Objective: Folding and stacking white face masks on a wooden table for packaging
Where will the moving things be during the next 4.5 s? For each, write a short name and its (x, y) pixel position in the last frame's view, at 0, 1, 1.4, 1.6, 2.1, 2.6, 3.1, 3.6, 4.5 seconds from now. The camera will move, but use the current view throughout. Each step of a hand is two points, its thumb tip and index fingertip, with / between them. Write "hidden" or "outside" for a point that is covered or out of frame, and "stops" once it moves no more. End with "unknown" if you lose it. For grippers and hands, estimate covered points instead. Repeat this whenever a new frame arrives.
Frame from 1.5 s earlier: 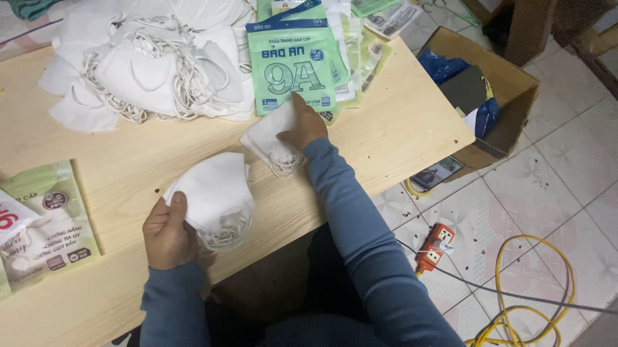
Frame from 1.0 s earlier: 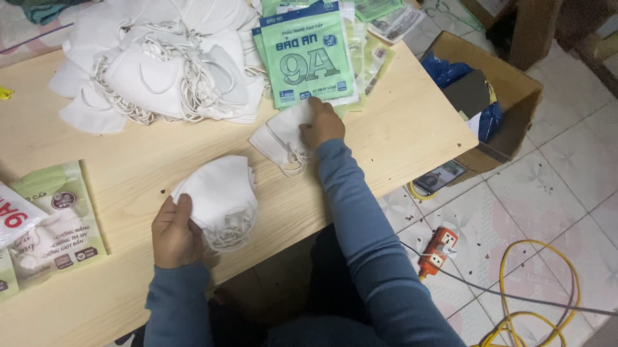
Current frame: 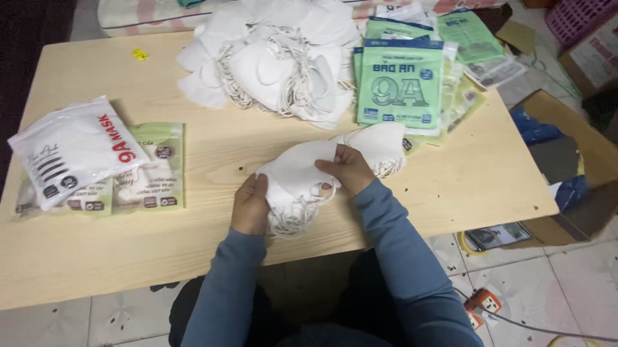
white face mask: (309, 166) (300, 189) (301, 191) hidden hidden hidden hidden hidden hidden
white face mask: (379, 143) (373, 146) (353, 158) (299, 189) (296, 189) (301, 186) (297, 186) hidden hidden
white face mask: hidden hidden hidden (377, 147) (377, 147) (375, 145) (337, 166) (289, 187) (298, 186)
left hand: (262, 173)/(270, 166) (272, 182)/(267, 180) (274, 180)/(276, 176) (272, 179)/(269, 178) (281, 176)/(283, 170) (274, 177)/(278, 170) (272, 176)/(276, 170) (285, 175)/(272, 171) (277, 178)/(277, 168)
right hand: (313, 162)/(319, 154) (371, 155)/(372, 150) (360, 151)/(353, 150) (315, 180)/(310, 173) (301, 190)/(297, 182) (374, 156)/(375, 150) (346, 165)/(339, 158) (301, 192)/(298, 185) (373, 149)/(372, 143)

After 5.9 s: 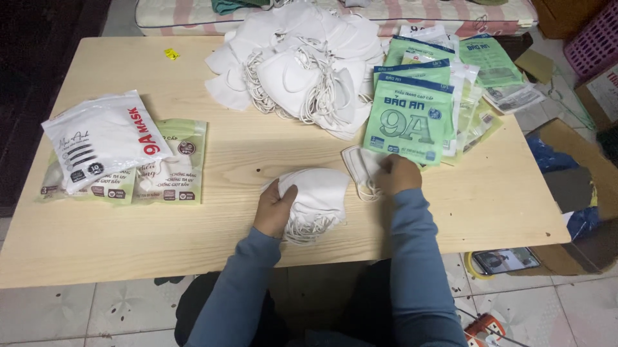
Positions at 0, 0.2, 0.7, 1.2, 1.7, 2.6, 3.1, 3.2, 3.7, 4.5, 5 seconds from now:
green Bao An 9A mask bag: (408, 120) (408, 120) (408, 120) (410, 107) (411, 91) stops
white face mask: (375, 166) (364, 172) (311, 190) (318, 191) (318, 190) hidden hidden hidden hidden hidden hidden
white face mask: hidden hidden (382, 167) (382, 167) (377, 161) (310, 193) (325, 189) (326, 187) hidden hidden hidden
white face mask: hidden hidden hidden hidden hidden (376, 163) (368, 163) (366, 161) (363, 163) (325, 190) (327, 190)
left hand: (297, 182)/(290, 173) (294, 182)/(290, 174) (298, 182)/(292, 172) (296, 184)/(291, 173) (296, 184)/(290, 172) (302, 178)/(303, 178) (301, 182)/(302, 185) (298, 184)/(298, 185) (292, 179)/(296, 173) (297, 181)/(303, 178) (301, 185)/(302, 178)
right hand: (381, 170)/(382, 165) (373, 171)/(369, 165) (311, 204)/(310, 198) (393, 154)/(389, 148) (375, 172)/(380, 163) (321, 201)/(319, 192) (363, 175)/(370, 167) (364, 173)/(367, 170) (377, 160)/(377, 158) (360, 167)/(358, 164) (366, 171)/(367, 170)

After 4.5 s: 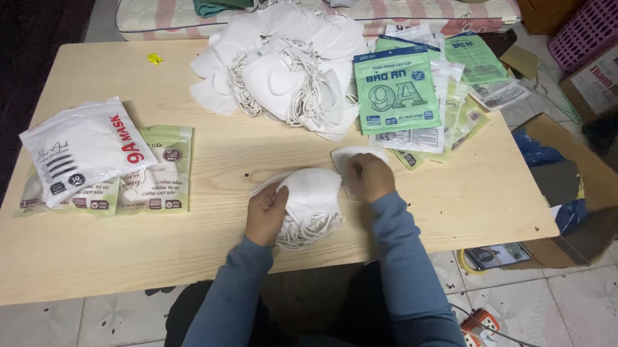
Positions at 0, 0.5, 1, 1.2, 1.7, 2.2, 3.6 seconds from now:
stack of white face masks: (309, 204) (311, 205) (304, 209) (303, 208) (312, 203) (304, 206) (317, 150)
white face mask: (355, 161) (357, 162) (310, 190) (309, 192) (316, 192) hidden hidden
white face mask: hidden hidden (360, 162) (360, 162) (355, 158) (321, 185) hidden
left hand: (285, 185)/(291, 181) (289, 188)/(291, 181) (284, 188)/(292, 187) (290, 183)/(294, 182) (288, 198)/(280, 176) (288, 187)/(290, 191) (284, 179)/(269, 160)
right hand: (349, 168)/(347, 165) (356, 172)/(357, 171) (321, 197)/(320, 192) (313, 201)/(313, 196) (345, 174)/(347, 169) (309, 210)/(309, 199) (323, 147)/(338, 123)

